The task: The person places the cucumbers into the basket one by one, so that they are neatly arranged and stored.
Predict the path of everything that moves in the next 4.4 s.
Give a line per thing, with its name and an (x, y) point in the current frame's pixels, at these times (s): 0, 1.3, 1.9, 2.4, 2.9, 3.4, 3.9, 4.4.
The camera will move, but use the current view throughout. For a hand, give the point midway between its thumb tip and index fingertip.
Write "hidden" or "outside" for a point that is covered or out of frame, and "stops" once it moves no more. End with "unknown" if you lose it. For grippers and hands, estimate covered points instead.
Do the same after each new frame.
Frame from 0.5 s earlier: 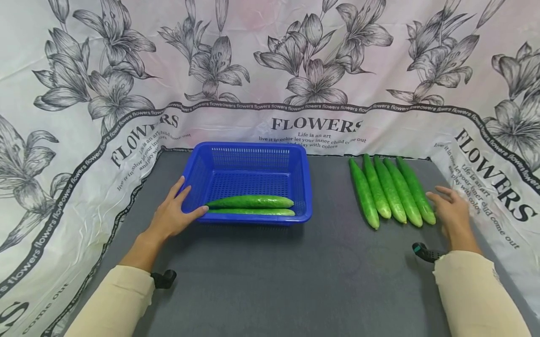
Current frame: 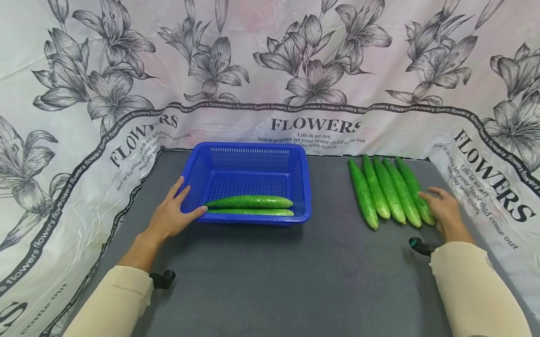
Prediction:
green cucumber: (414, 189) (421, 184) (410, 171) (390, 170) (374, 168) (346, 166) (319, 163) (297, 161)
right hand: (428, 188) (432, 190) (426, 181) (410, 179) (398, 177) (376, 172) (349, 167) (325, 161)

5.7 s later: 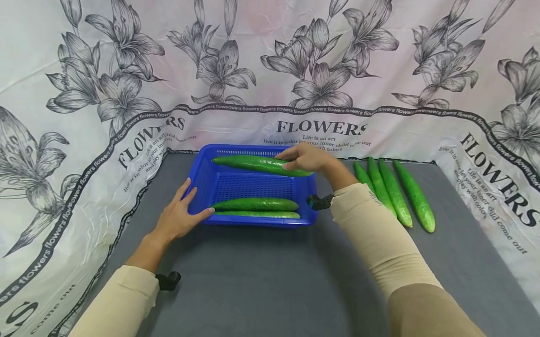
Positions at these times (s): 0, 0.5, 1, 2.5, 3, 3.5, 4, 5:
green cucumber: (262, 165) (254, 172) (253, 183) (257, 193) stops
right hand: (283, 164) (272, 170) (270, 179) (268, 183) (268, 170) (285, 177) (303, 192) (353, 204)

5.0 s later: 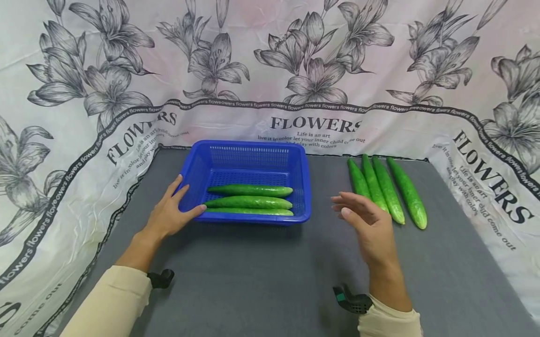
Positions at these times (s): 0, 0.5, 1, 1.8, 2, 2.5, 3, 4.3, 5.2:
right hand: (346, 202) (379, 199) (405, 194) (427, 183) (430, 182) (432, 181) (430, 185) (418, 189) (421, 194)

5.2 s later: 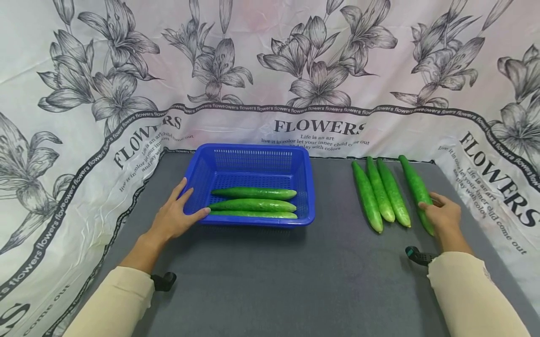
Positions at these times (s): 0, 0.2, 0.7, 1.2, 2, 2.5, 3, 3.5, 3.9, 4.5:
green cucumber: (419, 192) (421, 191) (426, 190) (428, 189) (408, 183) (381, 183) (341, 177) (312, 174) (296, 169) (272, 162)
right hand: (427, 196) (430, 196) (435, 198) (437, 200) (423, 200) (402, 200) (368, 194) (342, 184) (326, 173) (299, 161)

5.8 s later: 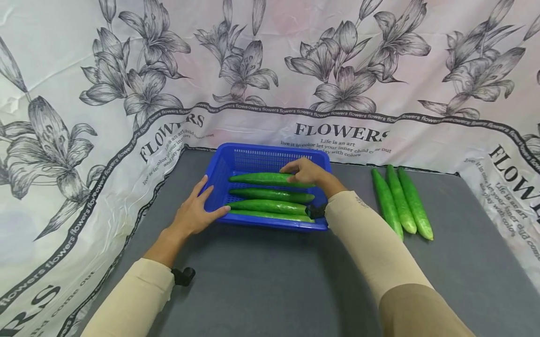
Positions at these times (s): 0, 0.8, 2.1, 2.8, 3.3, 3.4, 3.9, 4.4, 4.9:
right hand: (288, 177) (288, 181) (293, 167) (307, 175) (325, 192) (328, 194) (351, 207) (381, 217) (411, 220)

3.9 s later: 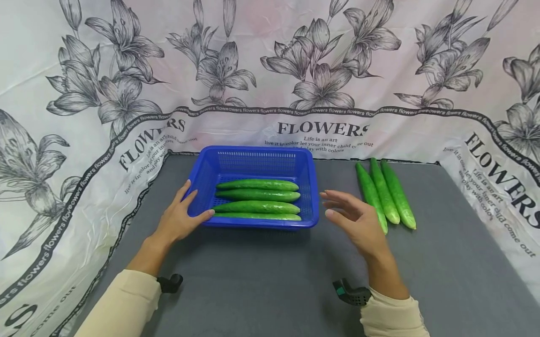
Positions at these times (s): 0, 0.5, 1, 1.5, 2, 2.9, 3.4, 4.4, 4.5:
right hand: (330, 202) (359, 211) (389, 212) (409, 206) (420, 196) (411, 193) (405, 190) (412, 194) (415, 193)

